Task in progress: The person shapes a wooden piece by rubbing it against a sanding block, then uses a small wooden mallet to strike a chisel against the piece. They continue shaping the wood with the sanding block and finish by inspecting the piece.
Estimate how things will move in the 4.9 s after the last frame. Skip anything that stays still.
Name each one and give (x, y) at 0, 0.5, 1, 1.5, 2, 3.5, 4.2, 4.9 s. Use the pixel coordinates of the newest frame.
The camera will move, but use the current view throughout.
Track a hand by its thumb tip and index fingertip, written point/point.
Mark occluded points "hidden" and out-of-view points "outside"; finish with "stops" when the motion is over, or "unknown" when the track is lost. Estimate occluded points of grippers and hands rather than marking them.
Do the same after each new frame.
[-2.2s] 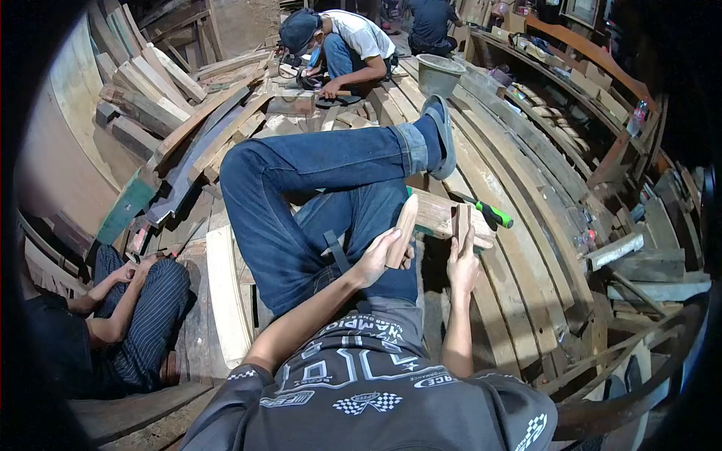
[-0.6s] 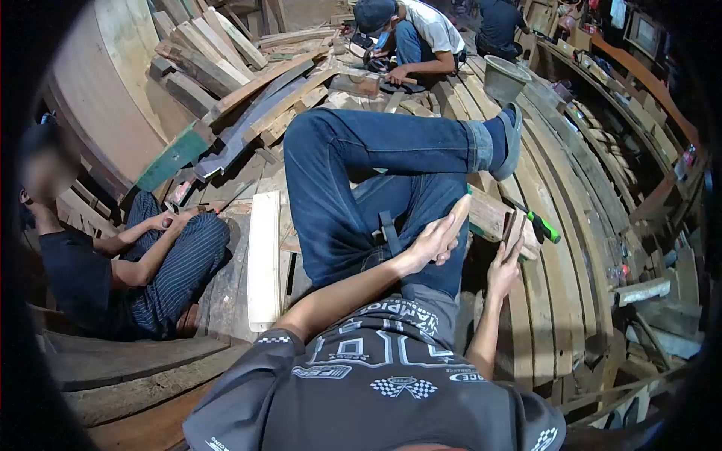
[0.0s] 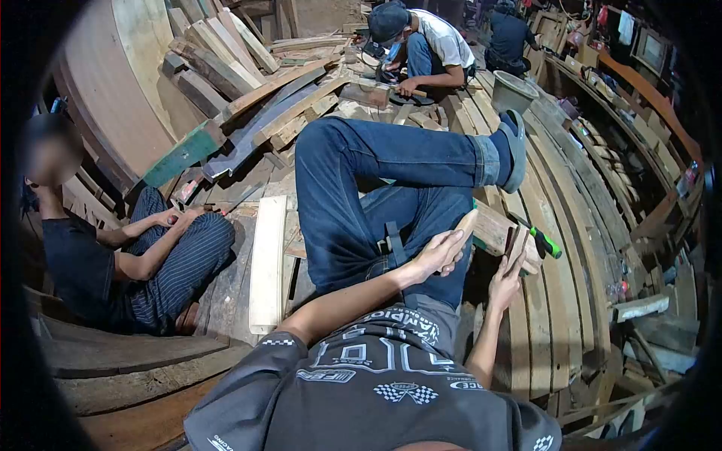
tapered pale wooden piece: (461, 232) (461, 235) (461, 236) (462, 236) (460, 240) (462, 236) (464, 251) (462, 247)

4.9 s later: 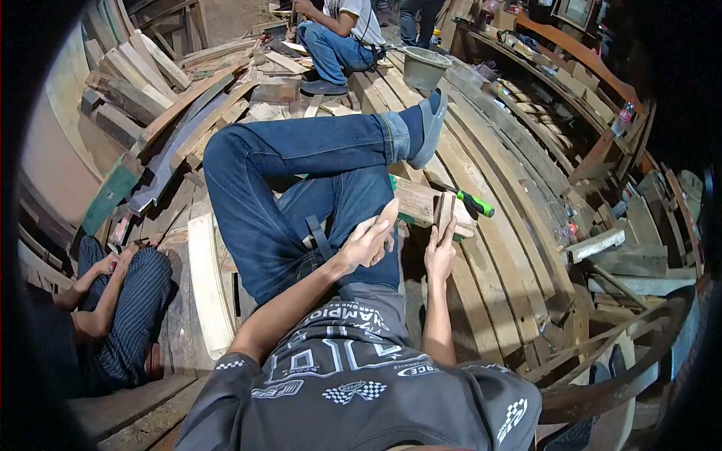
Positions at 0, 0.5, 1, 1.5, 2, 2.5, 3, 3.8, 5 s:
left hand: (386, 218)/(392, 230) (371, 210)/(388, 226) (377, 214)/(388, 226) (382, 217)/(387, 220) (380, 217)/(386, 219) (392, 227)/(396, 222) (392, 227)/(390, 219) stops

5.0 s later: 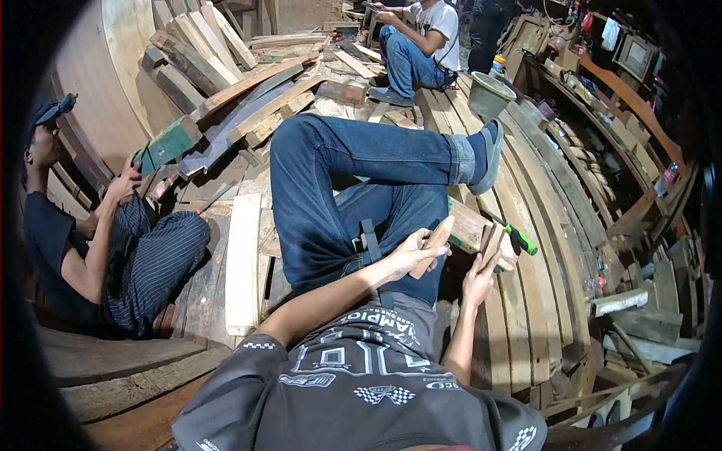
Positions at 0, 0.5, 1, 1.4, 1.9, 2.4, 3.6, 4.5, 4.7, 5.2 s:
tapered pale wooden piece: (432, 246) (433, 247) (433, 248) (443, 252) (445, 263) (453, 266) (453, 265) stops
reddish-brown sanding block: (490, 246) (490, 246) (491, 246) (480, 234) (490, 240) (503, 247) (510, 250) (507, 246) stops
left hand: (446, 248)/(440, 240) (446, 250)/(440, 241) (447, 251)/(439, 241) (450, 265)/(443, 247) (450, 277)/(447, 256) (451, 274)/(452, 263) (450, 261)/(446, 272) (451, 267)/(448, 260) stops
right hand: (480, 255)/(502, 249) (480, 255)/(501, 250) (481, 256)/(503, 249) (465, 250)/(485, 235) (462, 252)/(481, 236) (478, 256)/(487, 247) (486, 259)/(486, 255) (483, 259)/(483, 255) (481, 258)/(477, 261) (481, 260)/(477, 262)

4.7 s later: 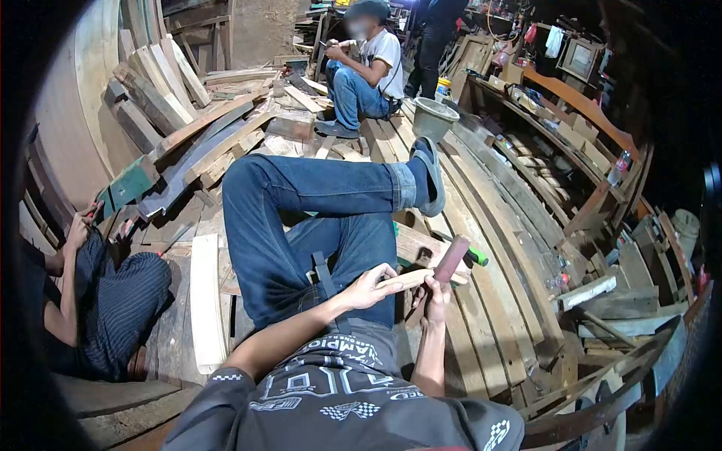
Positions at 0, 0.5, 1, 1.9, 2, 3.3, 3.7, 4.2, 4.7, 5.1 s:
tapered pale wooden piece: (405, 281) (404, 281) (405, 285) (406, 287) (406, 287) (393, 263) stops
reddish-brown sanding block: (450, 260) (451, 261) (453, 265) (455, 265) (455, 265) (425, 253) (404, 258) (416, 249) (420, 250) (416, 247)
right hand: (430, 275)/(427, 279) (429, 277)/(426, 279) (434, 278)/(428, 283) (435, 279)/(429, 285) (435, 279)/(429, 284) (417, 269)/(433, 249) (404, 276)/(416, 248) (411, 273)/(423, 245) (417, 269)/(428, 242) (414, 264)/(427, 239)

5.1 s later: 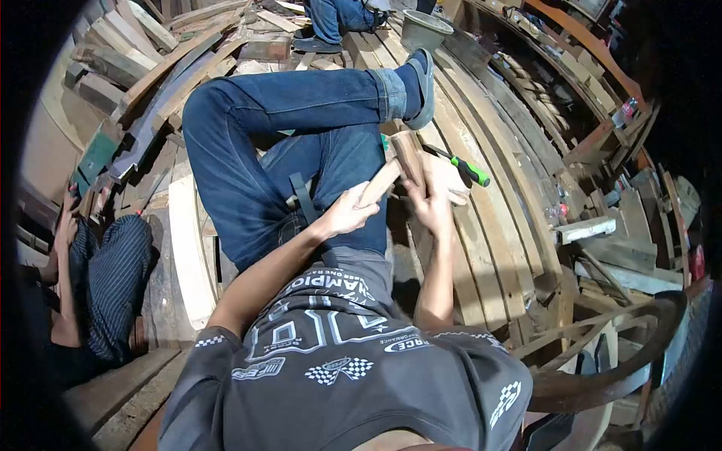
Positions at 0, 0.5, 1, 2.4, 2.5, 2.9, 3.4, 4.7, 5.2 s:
tapered pale wooden piece: (379, 185) (380, 188) (374, 189) (370, 164) stops
reddish-brown sanding block: (408, 162) (405, 170) (396, 174) (442, 88) (443, 88) (432, 92) (423, 89) (423, 83) (435, 88)
left hand: (379, 208)/(380, 196) (378, 209)/(380, 198) (378, 206)/(378, 197) (378, 192)/(374, 187) stops
right hand: (406, 182)/(421, 153) (405, 194)/(415, 164) (396, 195)/(407, 164) (415, 104)/(421, 103) (416, 107)/(420, 104) (413, 112)/(421, 107) (412, 108)/(423, 104) (411, 98)/(433, 87) (417, 99)/(433, 96)

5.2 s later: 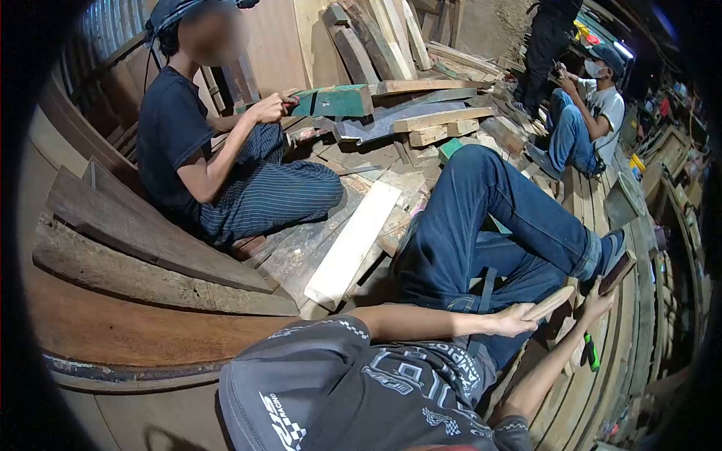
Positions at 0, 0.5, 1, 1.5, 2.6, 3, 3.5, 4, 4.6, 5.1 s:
reddish-brown sanding block: (616, 273) (627, 307) (620, 283) (613, 269) (622, 270) (619, 263) (624, 276) (622, 266) stops
right hand: (601, 275)/(611, 278) (607, 305)/(617, 306) (601, 285)/(608, 285) (600, 283)/(611, 282) (605, 274)/(614, 277) (603, 273)/(613, 271) (605, 274)/(608, 277) (602, 271)/(611, 271) (604, 273)/(613, 274) (603, 271)/(607, 271)

